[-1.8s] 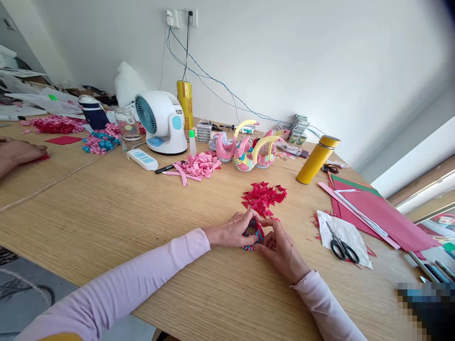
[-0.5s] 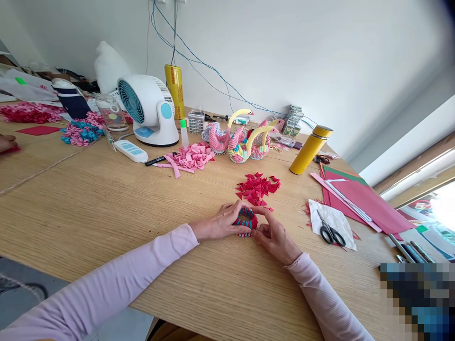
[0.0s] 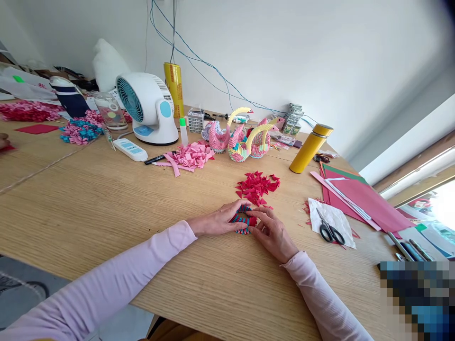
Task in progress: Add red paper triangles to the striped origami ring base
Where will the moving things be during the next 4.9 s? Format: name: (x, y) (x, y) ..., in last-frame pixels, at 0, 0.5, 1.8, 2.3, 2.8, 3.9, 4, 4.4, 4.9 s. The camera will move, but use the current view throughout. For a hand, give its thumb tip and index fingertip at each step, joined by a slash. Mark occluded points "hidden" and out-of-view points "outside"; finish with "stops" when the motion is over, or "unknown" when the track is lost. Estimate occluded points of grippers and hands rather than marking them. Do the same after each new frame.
left hand: (249, 228)/(255, 207) (247, 226)/(247, 214) (245, 240)/(252, 211) (243, 237)/(254, 213) (240, 236)/(256, 209) (240, 234)/(257, 211) (240, 234)/(256, 211) (241, 236)/(255, 209) (247, 229)/(254, 208)
right hand: (250, 227)/(246, 215) (249, 226)/(246, 220) (243, 226)/(243, 222) (243, 227)/(243, 224) (241, 228)/(243, 225) (239, 225)/(239, 221) (239, 225)/(239, 222) (242, 230)/(242, 219) (250, 227)/(246, 216)

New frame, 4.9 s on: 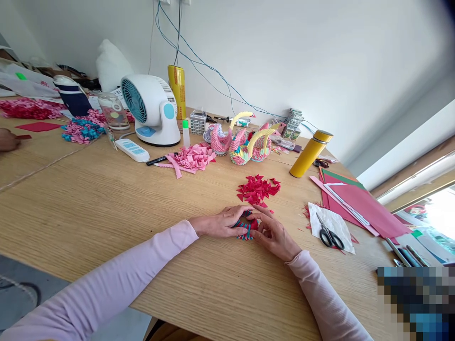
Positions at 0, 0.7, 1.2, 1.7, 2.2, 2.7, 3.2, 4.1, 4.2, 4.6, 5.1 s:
red paper triangle: (271, 211) (271, 211) (271, 211) (271, 211) (275, 213) (271, 217) (261, 219) (266, 219) stops
left hand: (249, 233)/(256, 211) (247, 231)/(250, 225) (249, 228)/(249, 225) (247, 228)/(247, 226) (247, 228)/(258, 222) (257, 222)/(261, 221) (258, 217)/(258, 221) (259, 221)/(261, 220) stops
right hand: (252, 231)/(247, 220) (253, 230)/(251, 216) (253, 230)/(250, 216) (277, 211)/(275, 209) (274, 211)/(273, 214) (273, 216)/(270, 211) (263, 220)/(259, 216) (267, 214)/(270, 216) (265, 216)/(269, 217) stops

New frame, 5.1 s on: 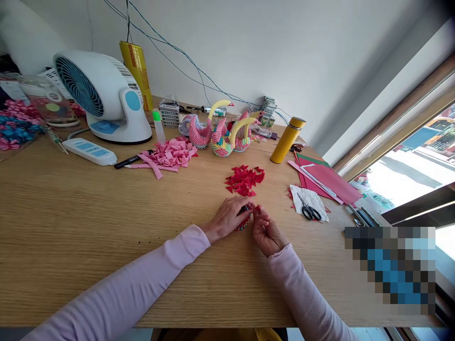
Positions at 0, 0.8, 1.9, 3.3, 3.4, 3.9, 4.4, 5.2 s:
red paper triangle: (257, 208) (255, 211) (254, 212) (249, 212) (248, 213) stops
left hand: (253, 212)/(255, 208) (255, 210)/(254, 210) (251, 209)/(251, 211) (242, 204)/(244, 205) (244, 217)/(244, 213) (241, 224)/(243, 220) (241, 224)/(243, 220) (240, 225)/(240, 222)
right hand: (257, 207)/(262, 205) (258, 210)/(261, 208) (257, 212)/(258, 209) (249, 217)/(247, 212) (250, 217)/(247, 212) (248, 216)/(246, 211) (248, 212)/(244, 209) (245, 215)/(241, 212)

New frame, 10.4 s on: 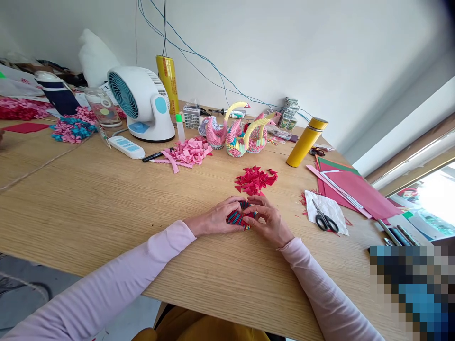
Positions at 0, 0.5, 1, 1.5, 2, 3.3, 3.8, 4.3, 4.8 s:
striped origami ring base: (240, 216) (240, 216) (241, 215) (242, 215) (242, 215) (245, 212) (250, 217) stops
red paper triangle: hidden hidden hidden hidden hidden (260, 194) (264, 200) (258, 205) (262, 200)
left hand: (245, 229)/(241, 219) (245, 230)/(240, 220) (244, 229)/(242, 217) (245, 224)/(244, 218) (244, 219)/(242, 220) (249, 217)/(255, 203) (255, 214)/(258, 206) (255, 205)/(256, 207) (256, 209)/(258, 205)
right hand: (245, 218)/(242, 214) (243, 219)/(242, 217) (251, 213)/(246, 209) (249, 218)/(245, 214) (247, 219)/(244, 214) (261, 196)/(260, 196) (266, 202)/(266, 195) (258, 207)/(255, 203) (266, 200)/(265, 197)

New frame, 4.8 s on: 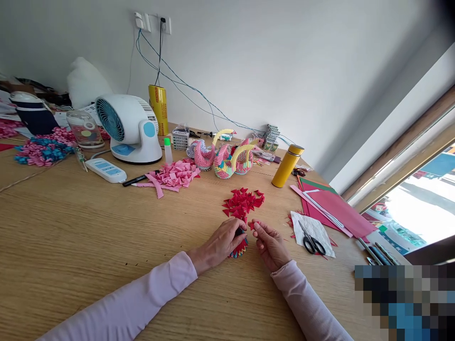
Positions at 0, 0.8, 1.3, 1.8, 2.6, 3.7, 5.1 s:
red paper triangle: (252, 225) (249, 229) (249, 234) (248, 235) (249, 232) (238, 235) (235, 236)
left hand: (245, 236)/(248, 232) (245, 234)/(251, 230) (245, 233)/(247, 232) (244, 234)/(247, 234) (245, 233)/(247, 230) (232, 247)/(235, 244) (229, 247)/(232, 246)
right hand: (255, 226)/(254, 222) (252, 229)/(254, 226) (249, 231)/(253, 230) (250, 232)/(251, 232) (251, 229)/(252, 229) (239, 235)/(236, 234) (236, 237)/(233, 232)

